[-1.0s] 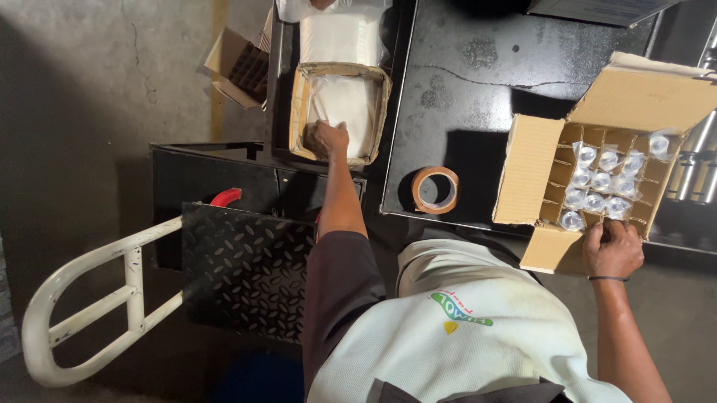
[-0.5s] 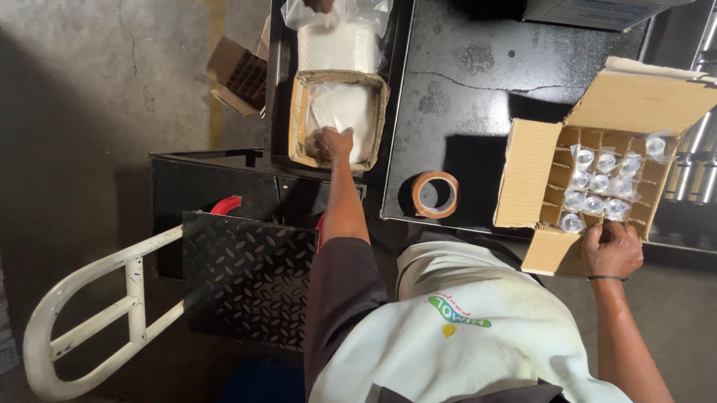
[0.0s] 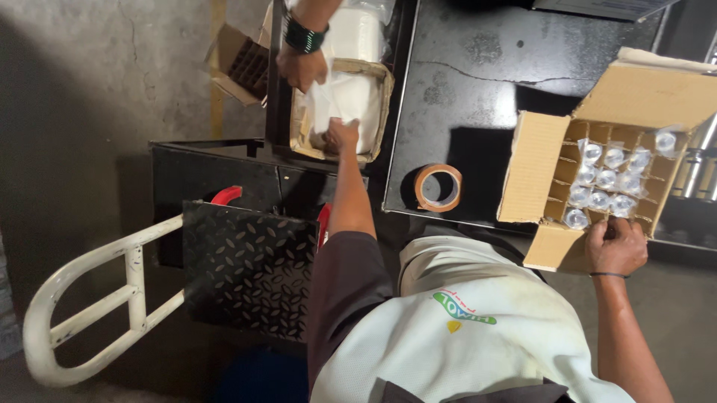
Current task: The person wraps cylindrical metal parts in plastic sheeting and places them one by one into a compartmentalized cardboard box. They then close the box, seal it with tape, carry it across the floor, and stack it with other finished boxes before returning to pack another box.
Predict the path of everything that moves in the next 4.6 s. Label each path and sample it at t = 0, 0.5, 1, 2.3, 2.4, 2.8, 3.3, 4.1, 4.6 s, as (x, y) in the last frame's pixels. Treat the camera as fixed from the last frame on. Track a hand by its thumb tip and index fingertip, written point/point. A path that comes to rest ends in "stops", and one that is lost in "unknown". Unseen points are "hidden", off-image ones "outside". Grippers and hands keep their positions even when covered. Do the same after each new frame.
stack of white plastic sheets: (345, 104) (349, 103) (348, 105) (591, 185) (592, 202) (603, 241) (596, 242) (648, 253) (697, 293)
left hand: (362, 113)/(340, 113) (365, 114)/(341, 107) (368, 110)/(356, 110) (568, 192)/(559, 172) (560, 197)/(555, 176) (586, 242)/(590, 208) (555, 216)/(577, 207) (658, 238)/(653, 238) outside
right hand: (602, 226)/(605, 229) (603, 225)/(607, 230) (602, 225)/(606, 230) (620, 206)/(621, 189) (622, 209)/(621, 193) (639, 233)/(623, 198) (626, 236)/(619, 227) (593, 259)/(589, 234) (640, 286)/(624, 271)

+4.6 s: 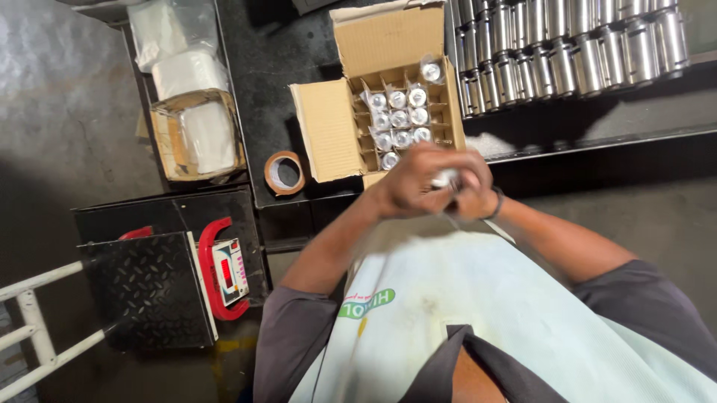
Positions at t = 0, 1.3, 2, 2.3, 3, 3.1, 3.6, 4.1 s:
stack of white plastic sheets: (446, 179) (416, 162) (414, 149) (356, 176) (374, 169) (371, 162) (379, 140) (433, 161)
clear plastic bag: hidden (442, 171) (424, 131) (401, 164) (398, 132) (409, 150) (413, 143) (397, 141)
left hand: (460, 186)/(462, 184) (436, 148)/(432, 140) (413, 156)/(417, 133) (355, 151)/(361, 152) (376, 145)/(381, 139) (389, 141)/(387, 138) (395, 140)/(391, 140) (430, 149)/(432, 148)
right hand: (424, 192)/(416, 184) (446, 153)/(447, 125) (450, 148)/(446, 136) (413, 154)/(398, 155) (410, 139)/(411, 142) (424, 142)/(429, 139) (567, 105)/(595, 86) (433, 155)/(432, 136)

